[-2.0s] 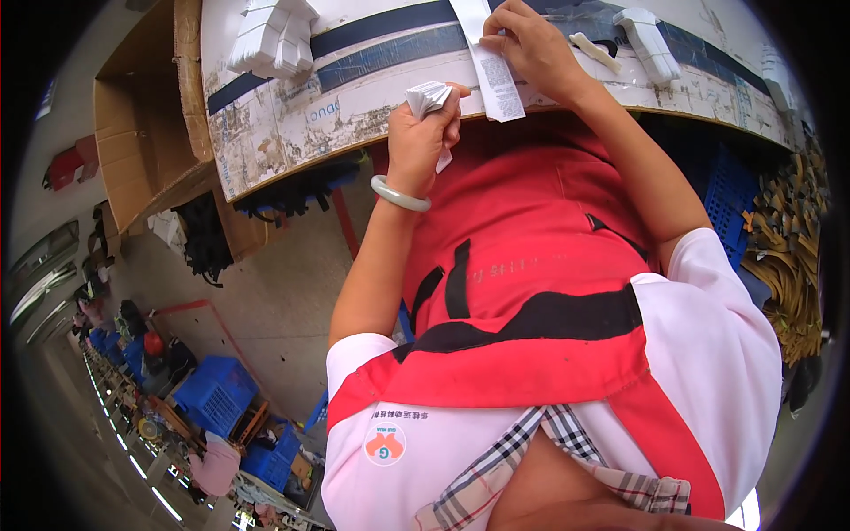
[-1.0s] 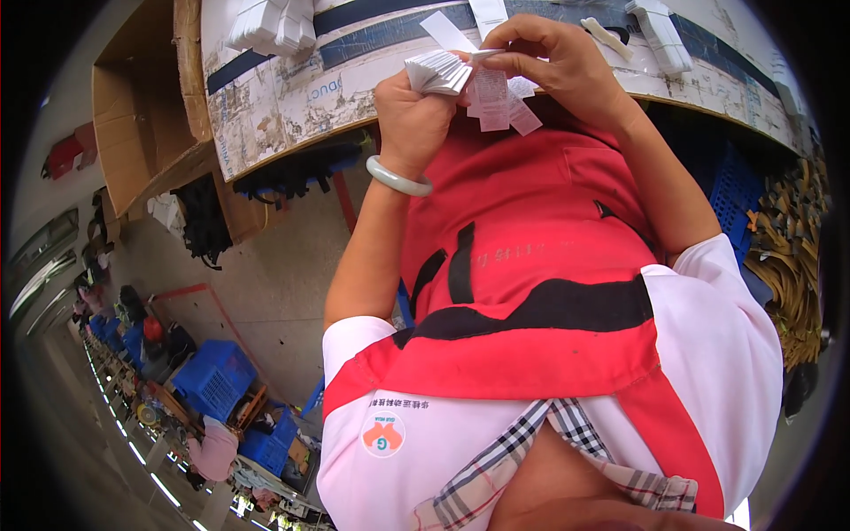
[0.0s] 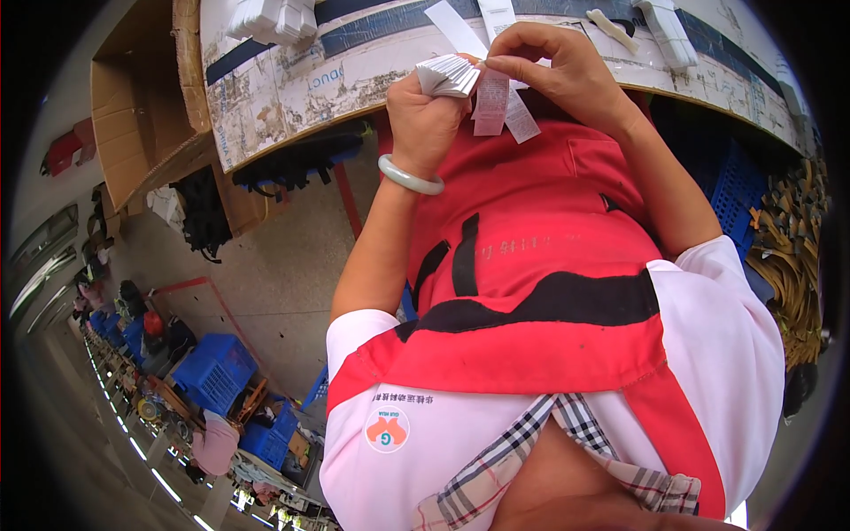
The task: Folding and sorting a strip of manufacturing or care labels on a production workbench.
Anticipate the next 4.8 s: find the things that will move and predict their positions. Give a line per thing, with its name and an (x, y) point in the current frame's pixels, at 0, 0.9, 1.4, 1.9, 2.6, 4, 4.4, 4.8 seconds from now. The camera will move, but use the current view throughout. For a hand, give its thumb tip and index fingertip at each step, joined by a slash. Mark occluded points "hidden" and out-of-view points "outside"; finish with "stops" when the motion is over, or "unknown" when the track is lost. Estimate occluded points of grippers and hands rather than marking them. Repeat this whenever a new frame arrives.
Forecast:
bundle of folded white labels: (446, 76) (371, 124) (402, 109) (416, 104) (420, 105) (451, 113) (452, 124) (465, 131)
white care label: (470, 46) (424, 79) (445, 101) (470, 114) (472, 140) hidden hidden hidden
left hand: (473, 73)/(471, 61) (392, 107)/(402, 106) (438, 104)/(431, 92) (455, 103)/(445, 87) (440, 89)/(467, 98) (418, 98)/(487, 124) (458, 113)/(492, 140) (490, 133)/(496, 154)
right hand: (498, 62)/(494, 58) (437, 89)/(441, 78) (459, 97)/(453, 87) (472, 83)/(466, 78) (476, 110)/(476, 115) (473, 112)/(478, 108) (480, 111)/(483, 108) (480, 123)/(486, 121)

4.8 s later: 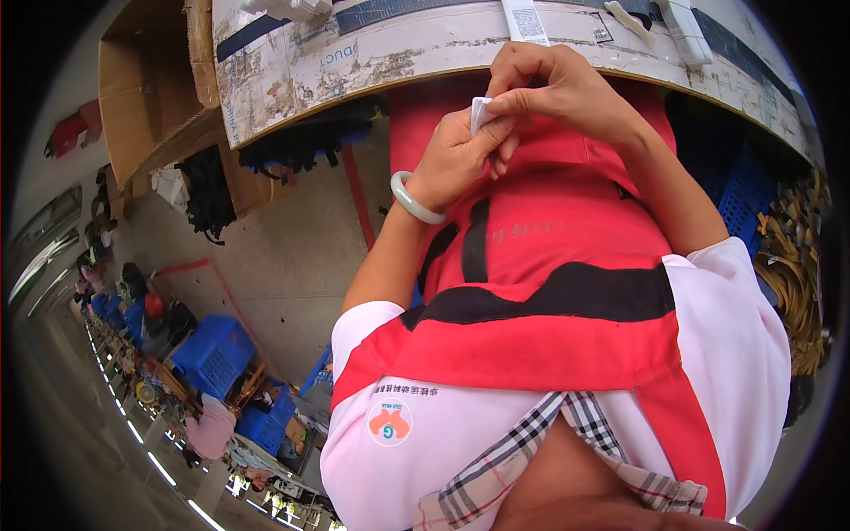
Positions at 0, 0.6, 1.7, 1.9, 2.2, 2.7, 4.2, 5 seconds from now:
bundle of folded white labels: (481, 113) (478, 103) (459, 55) (459, 55) (458, 55) (460, 64) (464, 60) (458, 41)
white care label: hidden hidden (503, 72) (501, 68) (500, 70) (510, 103) hidden hidden
left hand: (506, 116)/(511, 138) (498, 105)/(511, 116) (500, 58)/(492, 39) (498, 54)/(490, 39) (496, 56)/(489, 43) (493, 54)/(509, 71) (493, 47)/(514, 66) (480, 32)/(475, 22)
right hand: (496, 105)/(503, 104) (621, 20)/(624, 15) (521, 45)/(512, 34) (518, 46)/(511, 37) (520, 51)/(514, 42) (518, 64)/(517, 70) (513, 65)/(514, 68) (521, 25)/(517, 18)

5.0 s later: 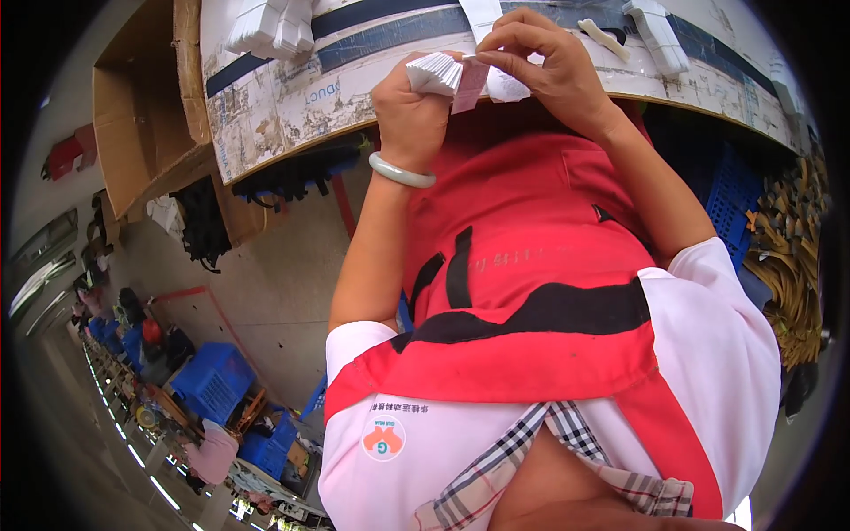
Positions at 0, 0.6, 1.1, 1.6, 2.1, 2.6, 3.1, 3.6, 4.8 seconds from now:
bundle of folded white labels: (433, 74) (430, 92) (438, 98) (445, 98) (426, 79) (429, 88) (444, 95) (432, 80) (432, 82)
white care label: (470, 84) (469, 98) (476, 102) (465, 149) hidden hidden hidden hidden hidden
white care label: hidden hidden hidden hidden (484, 63) (471, 84) (462, 132) hidden hidden
white care label: hidden hidden hidden hidden hidden hidden hidden (498, 54) (494, 119)
left hand: (453, 64)/(448, 54) (468, 89)/(460, 74) (466, 94)/(465, 85) (463, 88)/(487, 100) (455, 71)/(451, 57) (449, 94)/(454, 72) (462, 83)/(486, 95) (466, 79)/(462, 70) (463, 78)/(470, 80)
right hand: (493, 53)/(490, 46) (486, 78)/(478, 75) (485, 84)/(483, 84) (487, 53)/(483, 47) (489, 40)/(493, 35) (485, 78)/(481, 72) (474, 84)/(474, 85) (492, 25)/(498, 21) (486, 86)/(487, 87)

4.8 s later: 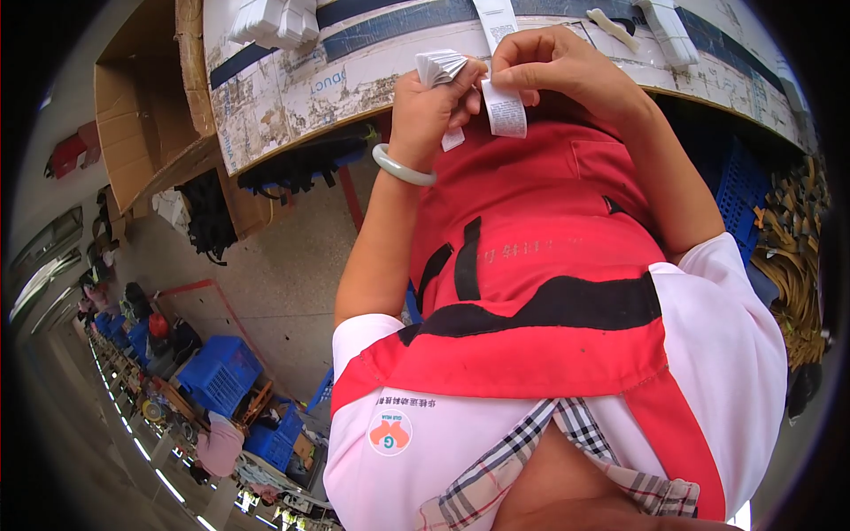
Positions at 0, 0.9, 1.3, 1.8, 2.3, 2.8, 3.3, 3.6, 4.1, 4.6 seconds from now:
bundle of folded white labels: (440, 69) (475, 102) (467, 99) (460, 84) (438, 72) (440, 76) (433, 76) (446, 80) outside (429, 35)
white care label: hidden hidden hidden (501, 34) (486, 87) (485, 81) (487, 122) (473, 129) hidden hidden
left hand: (471, 65)/(478, 68) (507, 111)/(515, 124) (491, 102)/(503, 113) (491, 91)/(501, 94) (460, 76)/(464, 57) (472, 81)/(468, 64) (466, 72)/(479, 76) (468, 73)/(486, 78) (459, 5)/(456, 10) (458, 35)/(465, 30)
right hand: (495, 73)/(496, 75) (487, 99)/(487, 93) (609, 24)/(611, 12) (500, 16)/(499, 7) (494, 56)/(485, 44) (496, 66)/(492, 60) (491, 90)/(493, 96) (490, 27)/(481, 22) outside (507, 18)/(500, 7)

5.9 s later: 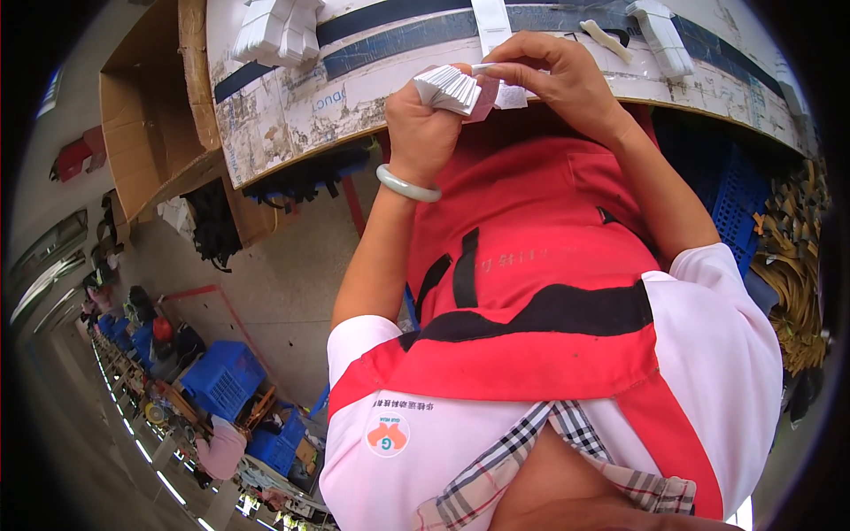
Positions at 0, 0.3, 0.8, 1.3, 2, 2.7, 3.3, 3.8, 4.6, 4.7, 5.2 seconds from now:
bundle of folded white labels: (446, 89) (445, 91) (457, 103) (461, 124) (482, 134) (432, 80) (445, 80) (439, 84) (442, 86) (439, 80) (434, 78)
white care label: (482, 94) (484, 103) (480, 139) hidden hidden hidden hidden hidden hidden hidden hidden
white care label: hidden hidden hidden hidden hidden (497, 53) (474, 92) (477, 91) hidden hidden hidden
white care label: hidden hidden hidden hidden hidden hidden hidden hidden (500, 54) (503, 56) (472, 89)
left hand: (475, 86)/(469, 70) (471, 89)/(470, 75) (464, 88)/(503, 109) (488, 118)/(500, 129) (514, 144)/(521, 152) (452, 88)/(461, 69) (462, 80)/(462, 58) (461, 91)/(464, 67) (471, 84)/(484, 85) (471, 82)/(477, 81) (453, 88)/(458, 71)
right hand: (496, 72)/(490, 64) (497, 80)/(492, 72) (487, 97)/(487, 101) (482, 123)/(479, 102) (496, 120)/(493, 117) (498, 35)/(498, 24) (491, 56)/(494, 48) (492, 72)/(488, 66) (497, 26)/(502, 22) (498, 28)/(504, 23) (493, 61)/(491, 50)

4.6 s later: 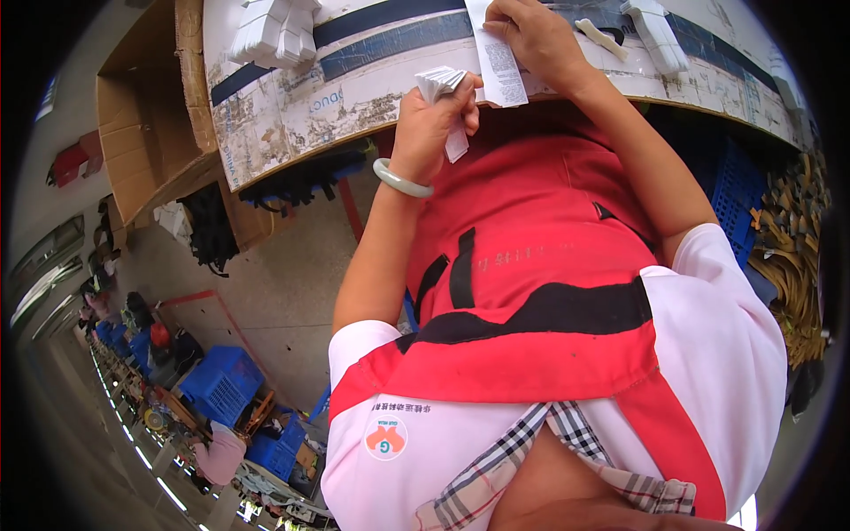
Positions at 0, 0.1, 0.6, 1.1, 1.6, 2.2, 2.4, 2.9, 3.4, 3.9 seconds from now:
bundle of folded white labels: (440, 85) (436, 79) (431, 77) (438, 83) (443, 89) (439, 69) (432, 68) (434, 77) (441, 92) (441, 90)
white care label: (497, 53) (500, 54) (469, 87) (477, 97) (473, 122) hidden hidden hidden hidden hidden
white care label: hidden hidden hidden hidden hidden (477, 92) (472, 80) (474, 86) (469, 129) hidden
left hand: (469, 83)/(481, 84) (468, 81)/(474, 79) (450, 87)/(455, 69) (459, 82)/(461, 69) (466, 81)/(485, 80) (470, 68)/(460, 44) (466, 73)/(461, 55) (468, 76)/(460, 60) (470, 79)/(493, 92) (472, 87)/(482, 89)
right hand: (493, 25)/(498, 20) (495, 27)/(500, 22) (490, 59)/(488, 48) (488, 72)/(485, 68) (491, 33)/(495, 26) (492, 48)/(495, 41) (493, 54)/(491, 45) (491, 67)/(485, 59) (480, 87)/(479, 89) (496, 26)/(503, 20)

